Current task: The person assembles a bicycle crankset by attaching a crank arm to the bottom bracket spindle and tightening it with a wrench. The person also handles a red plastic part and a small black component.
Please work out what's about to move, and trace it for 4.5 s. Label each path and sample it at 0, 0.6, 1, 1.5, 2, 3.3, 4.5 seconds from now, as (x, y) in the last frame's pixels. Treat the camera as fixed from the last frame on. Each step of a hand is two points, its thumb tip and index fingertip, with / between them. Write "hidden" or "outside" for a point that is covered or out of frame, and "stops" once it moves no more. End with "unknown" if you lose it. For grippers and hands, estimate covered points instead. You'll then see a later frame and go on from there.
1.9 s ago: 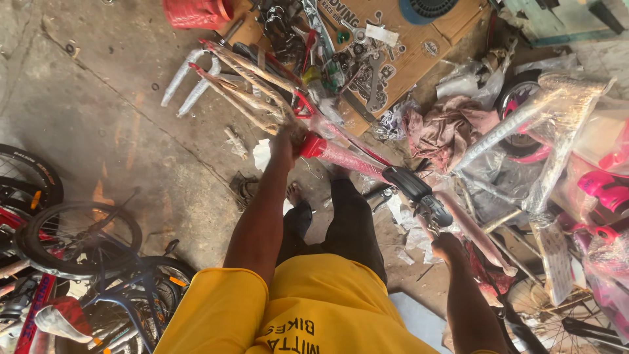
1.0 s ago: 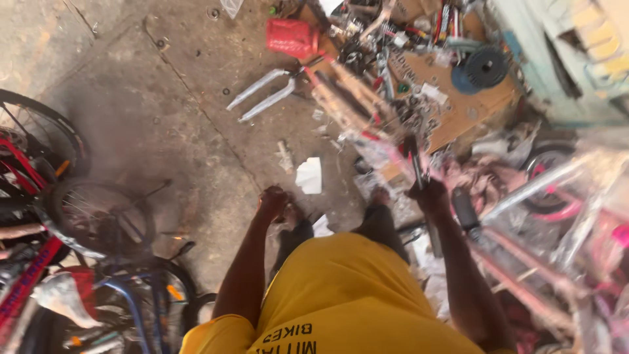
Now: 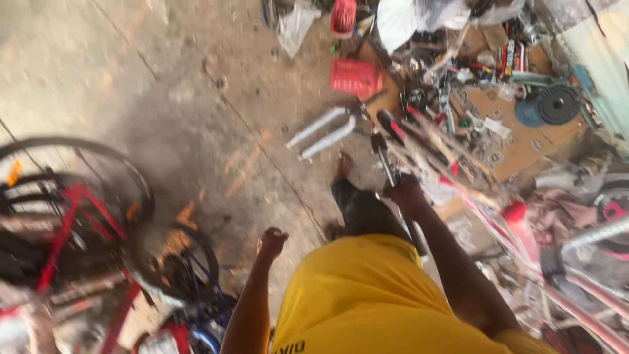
steel claw hammer: (397, 187) (399, 155) (374, 185) (316, 210) (315, 209) (320, 234) (331, 233)
left hand: (292, 228)/(283, 225) (287, 132)/(280, 128) (277, 89)/(277, 84) (282, 78)/(282, 77) (275, 131)/(282, 125) (284, 134)/(290, 127) (301, 130)/(302, 131)
right hand: (384, 193)/(390, 193) (385, 151)/(392, 155) (364, 170)/(366, 176) (305, 198)/(308, 208) (303, 203)/(310, 206) (308, 224)/(312, 232) (322, 216)/(324, 225)

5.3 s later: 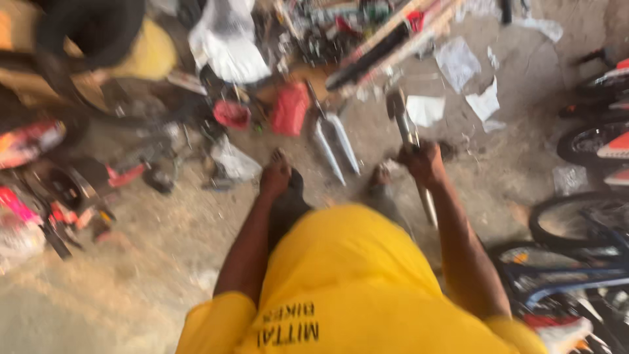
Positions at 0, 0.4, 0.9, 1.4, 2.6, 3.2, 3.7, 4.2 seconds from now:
steel claw hammer: (415, 152) (369, 172) (360, 150) (364, 141) (351, 37) outside outside outside
left hand: (292, 163)/(287, 163) (222, 151)/(223, 154) (267, 144)/(265, 144) (252, 146)/(249, 142) outside outside outside outside
right hand: (396, 160)/(405, 162) (353, 182)/(361, 182) (343, 156)/(353, 155) (345, 144)/(355, 143) (333, 28)/(340, 38) outside outside outside

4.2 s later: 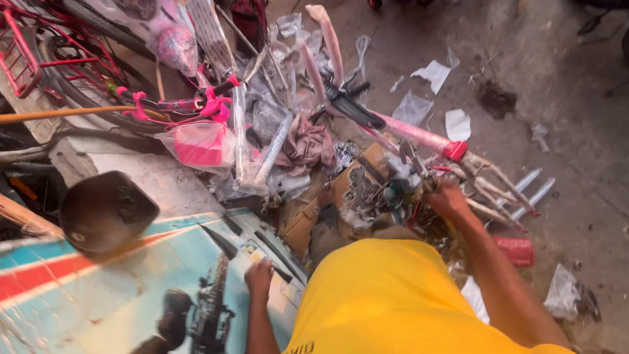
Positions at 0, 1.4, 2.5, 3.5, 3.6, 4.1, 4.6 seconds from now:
steel claw hammer: (430, 185) (441, 279) (449, 256) (424, 248) stops
blue and black spool: (321, 252) (321, 252) (335, 236) (342, 240) stops
left hand: (272, 253)/(275, 256) (308, 246)/(298, 240) (336, 242)/(334, 238) (390, 197)/(394, 197) (391, 198)/(397, 199) stops
right hand: (423, 198)/(429, 199) (420, 262)/(423, 268) (459, 255)/(458, 255) (424, 247)/(428, 248) (422, 247)/(427, 248) (428, 228)/(437, 230) (418, 227)/(421, 228)

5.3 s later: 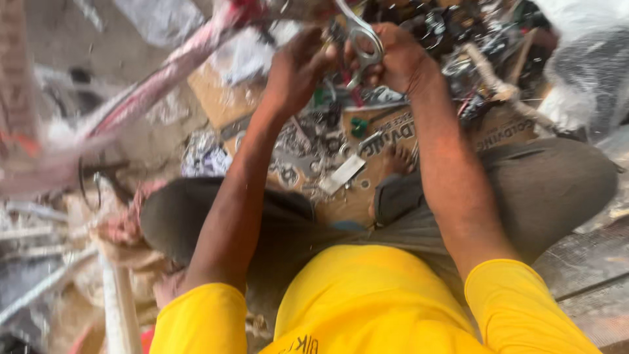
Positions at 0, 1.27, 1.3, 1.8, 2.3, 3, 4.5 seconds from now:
pink and red bicycle frame: (177, 59) (177, 59) (177, 59) outside outside outside outside
metal chain guard bracket: (359, 41) (281, 43) (284, 37) outside outside outside outside
small black bearing cup: (374, 64) (316, 73) (314, 65) (279, 20) outside outside outside
left hand: (330, 48)/(319, 25) (274, 29)/(263, 35) (272, 23)/(260, 31) unknown
right hand: (361, 36)/(352, 50) (318, 57)/(313, 64) (316, 49)/(309, 55) (286, 14)/outside outside outside outside

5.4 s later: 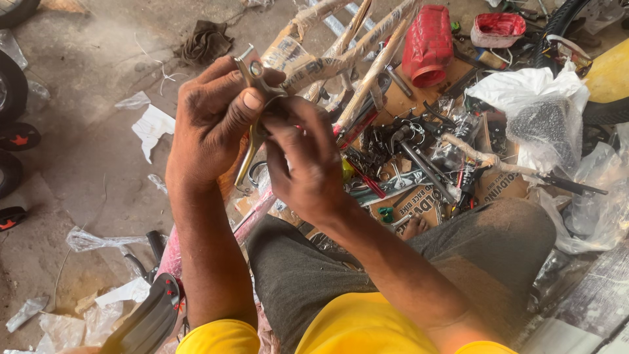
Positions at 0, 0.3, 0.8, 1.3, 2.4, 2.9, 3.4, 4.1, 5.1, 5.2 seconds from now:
pink and red bicycle frame: (275, 162) (275, 166) (271, 169) (264, 161) (269, 171) (273, 172) (272, 167) (274, 172) (267, 176) (268, 174)
right hand: (266, 135)/(265, 111) (261, 131)/(268, 109) (269, 122)/(268, 123) (263, 136)/(269, 140) (259, 138)/(271, 112) (260, 135)/(268, 110) (275, 136)/(276, 113) (261, 125)/(274, 103) (264, 130)/(276, 117) (258, 128)/(258, 115)

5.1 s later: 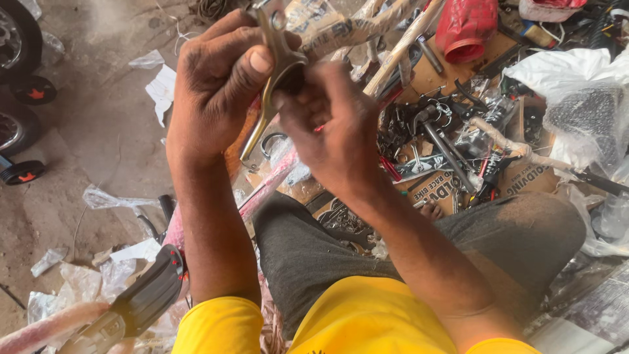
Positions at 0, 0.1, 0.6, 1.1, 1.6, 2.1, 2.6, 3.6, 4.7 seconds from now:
pink and red bicycle frame: (280, 152) (282, 151) (281, 150) (284, 153) (292, 162) (297, 172) (287, 183) (282, 123) (285, 125)
metal chain guard bracket: (281, 73) (280, 71) (277, 75) (279, 74) (282, 80) (260, 86) (239, 111) (273, 89) (276, 76)
small black bearing cup: (291, 79) (290, 79) (287, 83) (288, 79) (287, 87) hidden hidden (280, 94) (280, 94)
flat steel wrench: hidden hidden hidden hidden hidden hidden hidden (323, 237) (394, 167)
left hand: (269, 58)/(289, 46) (269, 60)/(291, 46) (275, 56)/(292, 48) (269, 59)/(289, 48) (259, 68)/(284, 57) (233, 57)/(239, 83) (226, 79)/(230, 94) (233, 87)/(226, 75) (262, 79)/(230, 24)
right hand: (280, 99)/(294, 85) (274, 96)/(275, 81) (281, 106)/(272, 99) (288, 94)/(297, 83) (266, 120)/(292, 77) (276, 111)/(280, 95) (272, 120)/(278, 93) (336, 240)/(328, 228) (402, 178)/(394, 154)

